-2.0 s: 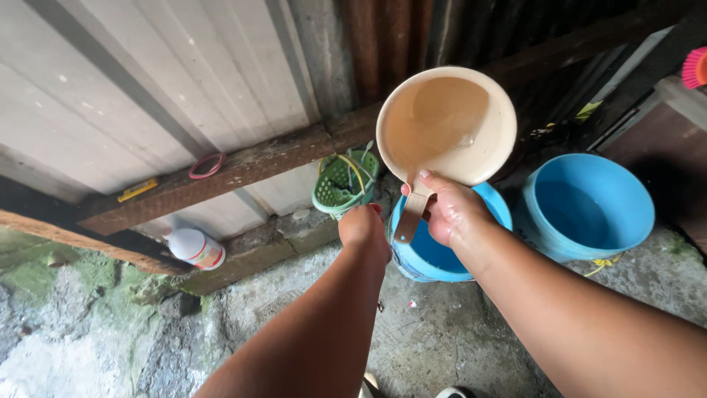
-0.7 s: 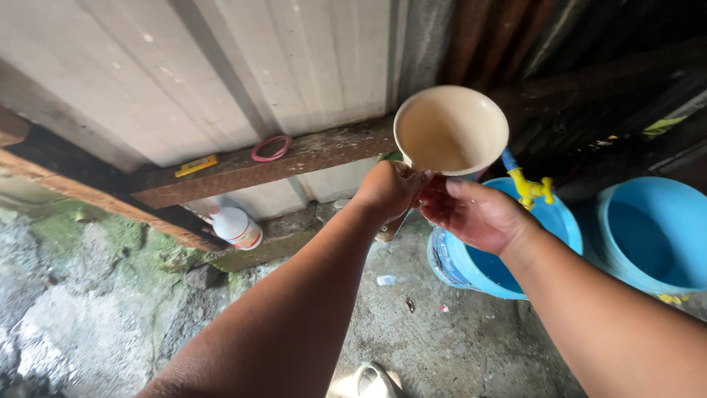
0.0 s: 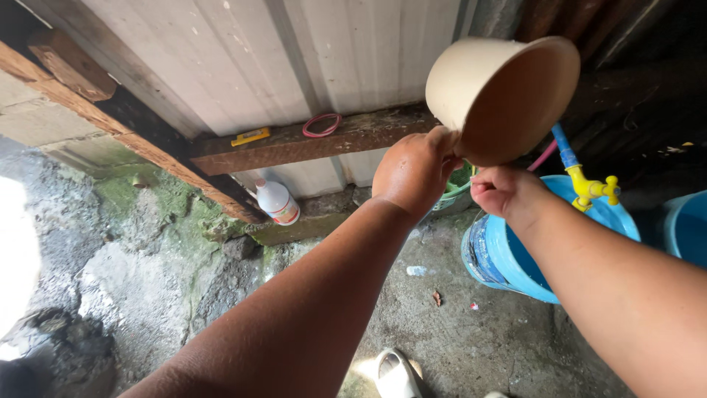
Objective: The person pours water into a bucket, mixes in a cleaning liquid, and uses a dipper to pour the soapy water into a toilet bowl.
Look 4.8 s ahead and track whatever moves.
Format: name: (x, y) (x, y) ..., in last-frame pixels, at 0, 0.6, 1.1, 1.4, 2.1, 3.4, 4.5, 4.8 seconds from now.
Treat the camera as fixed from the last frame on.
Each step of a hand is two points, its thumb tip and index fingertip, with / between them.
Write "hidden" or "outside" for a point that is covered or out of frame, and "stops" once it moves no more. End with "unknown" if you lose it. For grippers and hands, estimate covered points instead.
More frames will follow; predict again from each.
beige plastic water dipper: (499, 102) (539, 78) (562, 73) (509, 110) (570, 248) (610, 120) (621, 92) (625, 89)
left hand: (459, 161)/(454, 146) (488, 157)/(486, 136) (512, 157)/(500, 143) (505, 165)/(488, 169) (502, 246)/(504, 251) (465, 169)/(469, 165) (476, 152)/(480, 157) (507, 138)/(503, 140)
right hand: (482, 166)/(488, 164) (474, 135)/(476, 140) (507, 124)/(515, 137) (544, 147)/(510, 172) (587, 302)/(581, 305) (627, 210)/(622, 204) (627, 182)/(624, 179) (639, 178)/(637, 177)

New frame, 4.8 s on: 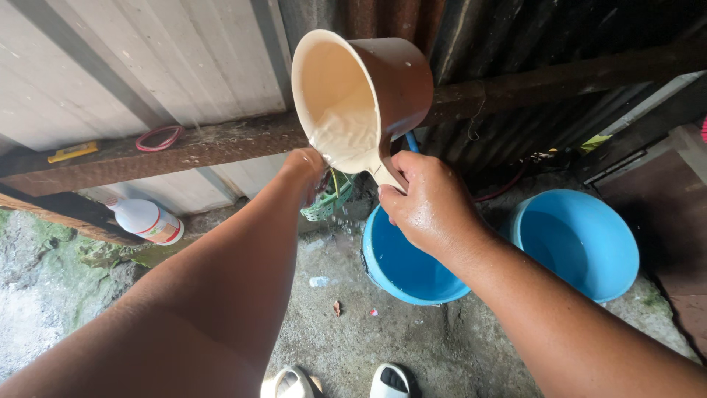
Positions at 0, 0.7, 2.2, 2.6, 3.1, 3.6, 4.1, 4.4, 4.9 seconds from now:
beige plastic water dipper: (358, 102) (356, 103) (218, 157) (242, 138) (231, 151) (304, 158) (363, 164) (358, 159) (406, 245)
left hand: (328, 148)/(325, 150) (321, 153)/(320, 142) (226, 146)/(217, 89) (278, 139)/(272, 84) (209, 154)/(189, 115) (279, 216)/(283, 208) (300, 194)/(304, 194) (304, 198)/(309, 199) (296, 235)/(318, 205)
right hand: (383, 187)/(386, 187) (380, 186)/(386, 184) (323, 155)/(331, 148) (310, 176)/(319, 175) (303, 155)/(282, 194) (329, 216)/(331, 200) (362, 213)/(368, 203) (353, 225)/(368, 205) (403, 248)/(397, 247)

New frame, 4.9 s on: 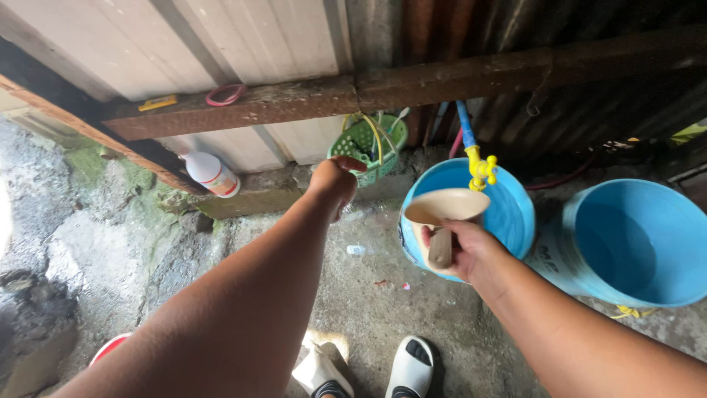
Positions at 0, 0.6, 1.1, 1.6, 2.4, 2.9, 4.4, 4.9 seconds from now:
beige plastic water dipper: (446, 213) (410, 202) hidden hidden hidden hidden hidden hidden
left hand: (340, 192)/(364, 166) (214, 182)/(215, 170) outside outside outside outside outside outside
right hand: (443, 218)/(438, 219) (236, 154)/(241, 144) outside outside outside outside outside outside

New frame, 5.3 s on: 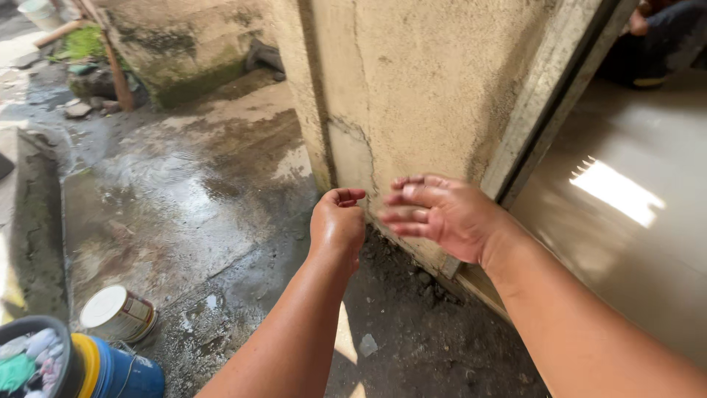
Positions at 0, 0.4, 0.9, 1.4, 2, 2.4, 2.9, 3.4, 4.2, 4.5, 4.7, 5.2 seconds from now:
left hand: (358, 206)/(361, 195) (496, 226)/(497, 224) outside outside outside outside outside outside outside outside outside outside
right hand: (403, 194)/(393, 192) (521, 232)/(515, 231) outside outside outside outside outside outside outside outside outside outside

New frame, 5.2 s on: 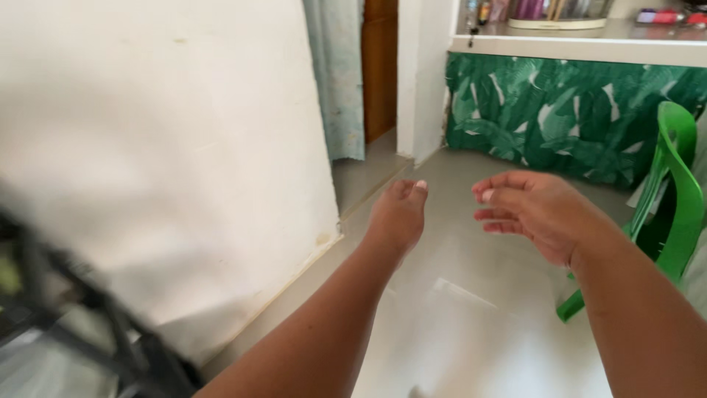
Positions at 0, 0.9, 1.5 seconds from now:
left hand: (420, 185)/(416, 189) (449, 67)/(463, 55) (512, 20)/(517, 18)
right hand: (486, 196)/(478, 197) (501, 50)/(502, 53) (553, 9)/(552, 14)

